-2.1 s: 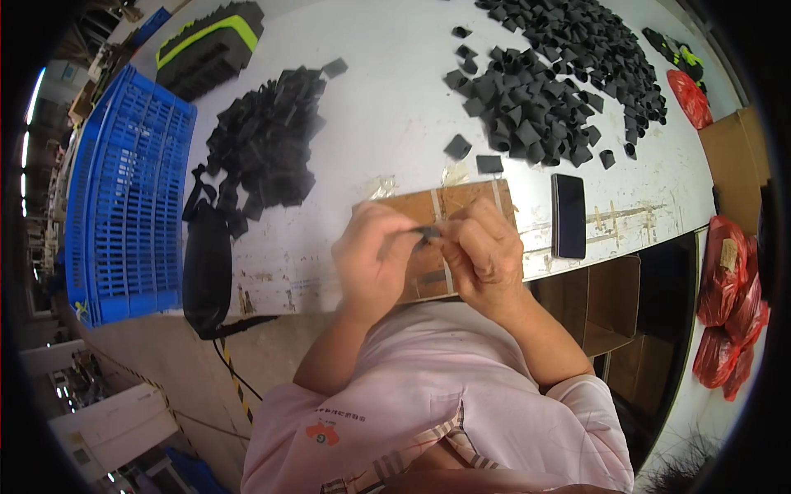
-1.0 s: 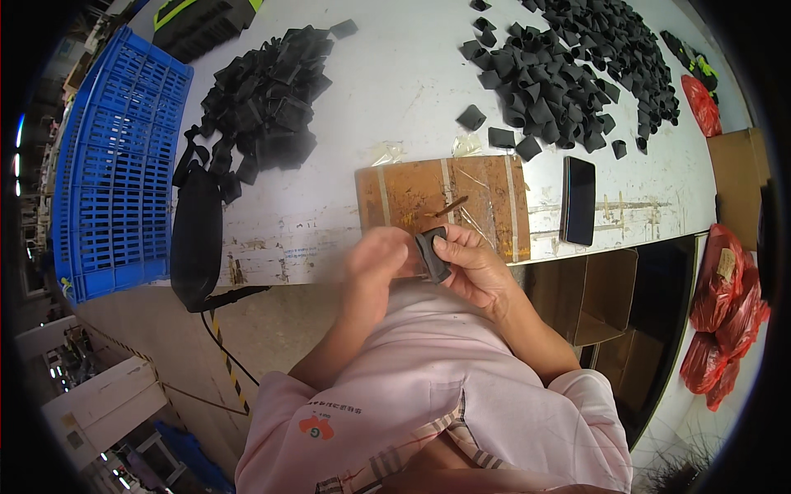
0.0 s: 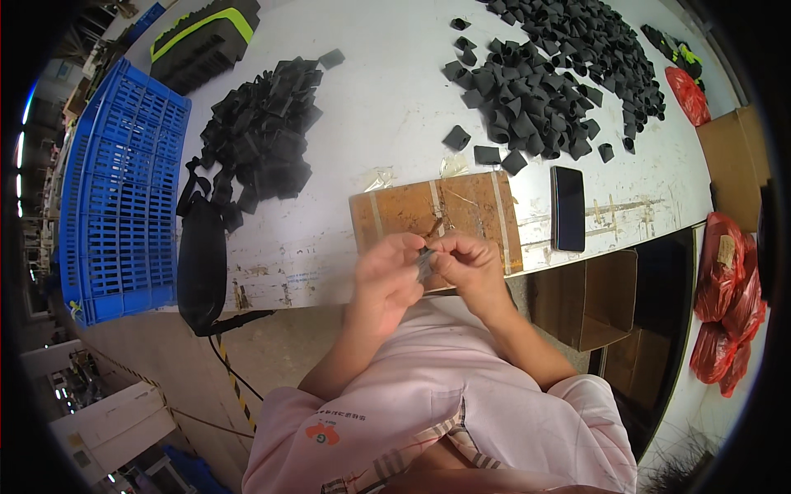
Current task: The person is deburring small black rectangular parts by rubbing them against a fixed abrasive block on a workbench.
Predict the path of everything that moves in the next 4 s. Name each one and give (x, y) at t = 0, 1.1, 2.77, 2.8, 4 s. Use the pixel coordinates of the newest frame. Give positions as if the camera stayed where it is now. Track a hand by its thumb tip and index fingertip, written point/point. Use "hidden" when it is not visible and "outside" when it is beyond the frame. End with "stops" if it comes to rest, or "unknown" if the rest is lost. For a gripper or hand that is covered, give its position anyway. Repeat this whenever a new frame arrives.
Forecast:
small black fabric sleeve: (425, 261) (428, 238) (409, 226) (408, 226) (440, 218)
left hand: (411, 262)/(413, 241) (406, 232)/(407, 211) (373, 222)/(376, 216) (374, 224)/(377, 217) (434, 223)/(431, 223)
right hand: (434, 259)/(429, 256) (442, 205)/(442, 234) (445, 238)/(445, 217) (448, 237)/(446, 217) (462, 224)/(459, 219)

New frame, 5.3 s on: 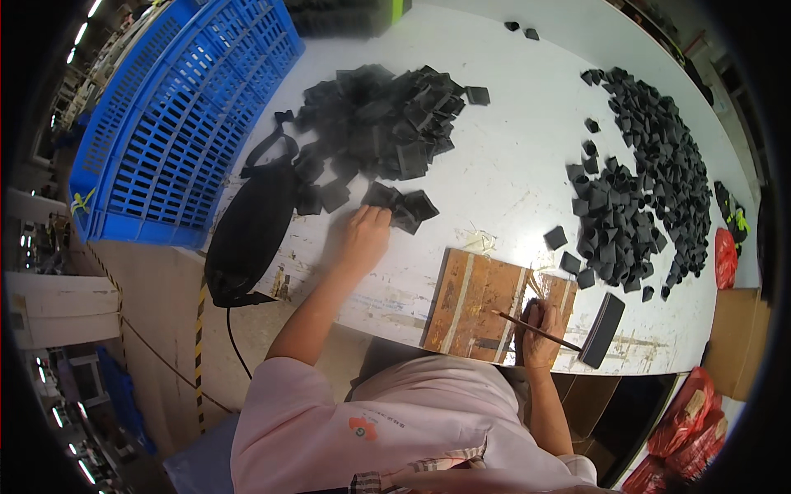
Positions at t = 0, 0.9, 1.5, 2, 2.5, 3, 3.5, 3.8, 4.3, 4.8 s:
small black fabric sleeve: (420, 205) (455, 225) (453, 223) (490, 342) (510, 364) (503, 364) (501, 367) (498, 362) (514, 339) (513, 350)
bunch of black fabric sleeves: (393, 206) (459, 278) (474, 306) stops
left hand: (383, 228)/(387, 214) (431, 315)/(447, 292) (446, 211)/(441, 199) (480, 332)/(479, 328) (498, 358)/(502, 352) (490, 357)/(491, 353) (489, 360)/(489, 357) (488, 355)/(486, 355) (506, 355)/(509, 351) (507, 352)/(515, 339)
right hand: (537, 310)/(540, 304) (534, 309)/(538, 306) (534, 307)/(536, 305) (513, 350)/(510, 345) unknown

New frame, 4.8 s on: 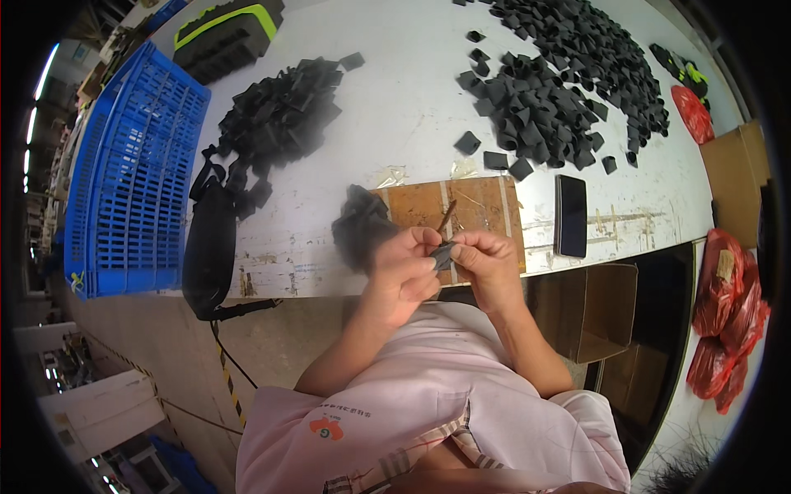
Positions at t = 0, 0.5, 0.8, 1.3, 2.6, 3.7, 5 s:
small black fabric sleeve: (442, 256) (443, 216) (448, 222) (453, 215) (445, 215) hidden hidden
left hand: (430, 257)/(433, 241) (418, 208)/(429, 192) (427, 207)/(435, 190) (435, 209)/(440, 196) (433, 218)/(432, 192) (373, 206)/(362, 201) (429, 238)/(430, 224)
right hand: (453, 249)/(455, 246) (457, 193)/(455, 216) (460, 194)/(461, 219) (460, 235)/(470, 203) (466, 240)/(474, 206) (473, 223)/(457, 243) (459, 234)/(457, 227)

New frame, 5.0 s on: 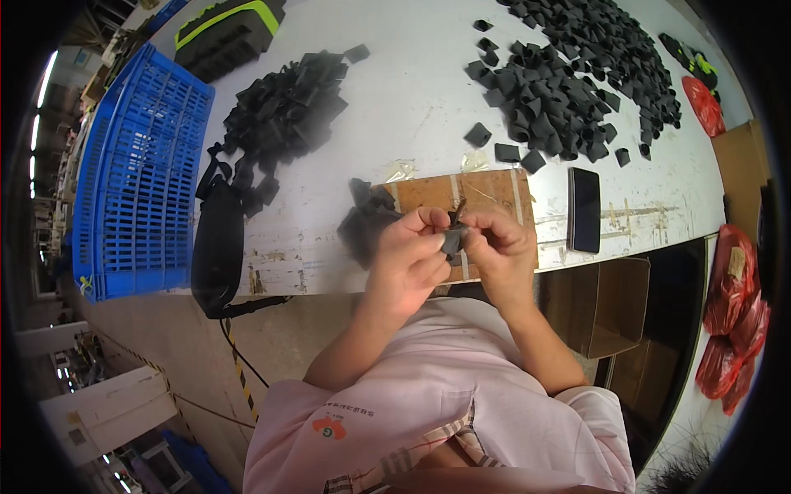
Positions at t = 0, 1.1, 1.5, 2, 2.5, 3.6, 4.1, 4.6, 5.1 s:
small black fabric sleeve: (452, 241) (472, 210) (442, 208) (458, 212) (452, 212) hidden hidden hidden hidden
left hand: (438, 235)/(438, 221) (451, 209)/(463, 184) (409, 210)/(412, 200) (447, 209)/(452, 195) (441, 215)/(443, 202) (393, 226)/(396, 218) (396, 234)/(401, 240) (389, 232)/(392, 228) (390, 235)/(390, 230)
right hand: (469, 230)/(467, 222) (465, 231)/(485, 193) (457, 224)/(467, 209) (460, 228)/(466, 211) (458, 222)/(463, 212) (456, 253)/(453, 243) (438, 270)/(449, 233) (450, 267)/(454, 255) (451, 268)/(452, 261)

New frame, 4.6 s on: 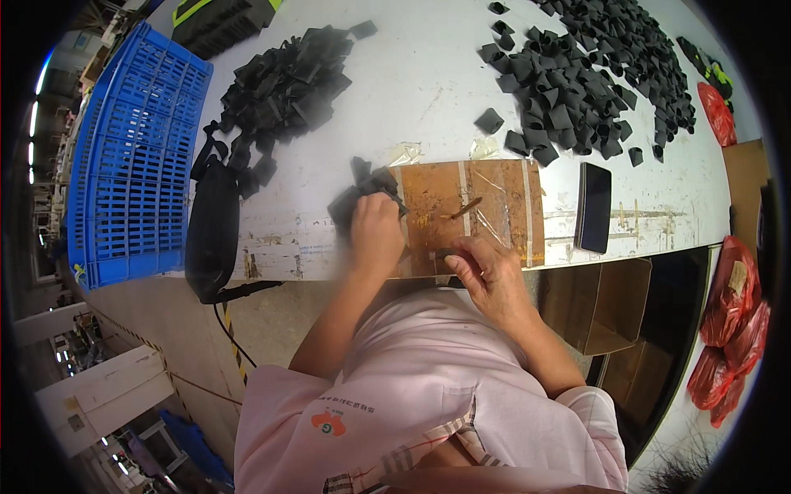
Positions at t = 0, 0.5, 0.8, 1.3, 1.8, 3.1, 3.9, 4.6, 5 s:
small black fabric sleeve: hidden hidden (408, 248) (448, 235) (469, 224) (469, 217) (466, 211) (462, 213) (464, 198)
left hand: (391, 217)/(394, 214) (392, 221)/(392, 215) (397, 227)/(396, 227) (433, 237)/(433, 235) (464, 238)/(459, 236) (441, 204)/(445, 188) (445, 204)/(454, 191) (431, 201)/(430, 197) (435, 195)/(426, 195)
right hand: (453, 260)/(458, 247) (455, 261)/(456, 254) (445, 258)/(451, 247) (456, 257)/(467, 258) (474, 239)/(477, 230) (484, 188)/(481, 214) (462, 236)/(483, 196) (478, 235)/(482, 185) (473, 224)/(477, 194)

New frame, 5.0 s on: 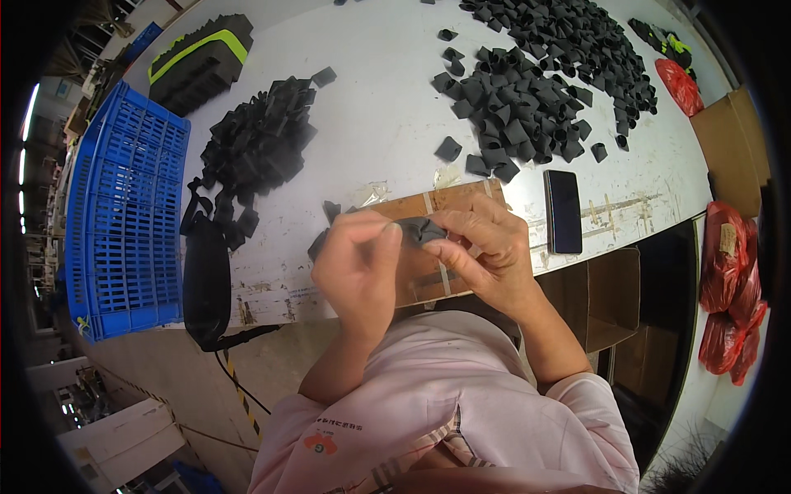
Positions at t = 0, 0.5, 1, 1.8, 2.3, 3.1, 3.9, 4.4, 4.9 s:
small black fabric sleeve: hidden hidden hidden hidden hidden (441, 268) (446, 294) (442, 313) (430, 262)
left hand: (394, 232)/(386, 233) (390, 247)/(388, 246) (413, 241)/(407, 235) (336, 204)/(321, 198) (332, 217)/(329, 208) (419, 273)/(414, 267) (431, 283)/(439, 279) (421, 301)/(428, 295) (421, 277)/(424, 272)
right hand: (433, 253)/(432, 224) (438, 238)/(434, 226) (428, 249)/(431, 226) (526, 129)/(505, 132) (422, 283)/(425, 281) (439, 285)/(436, 269) (456, 276)/(452, 284) (442, 292)/(436, 301) (456, 257)/(469, 245)

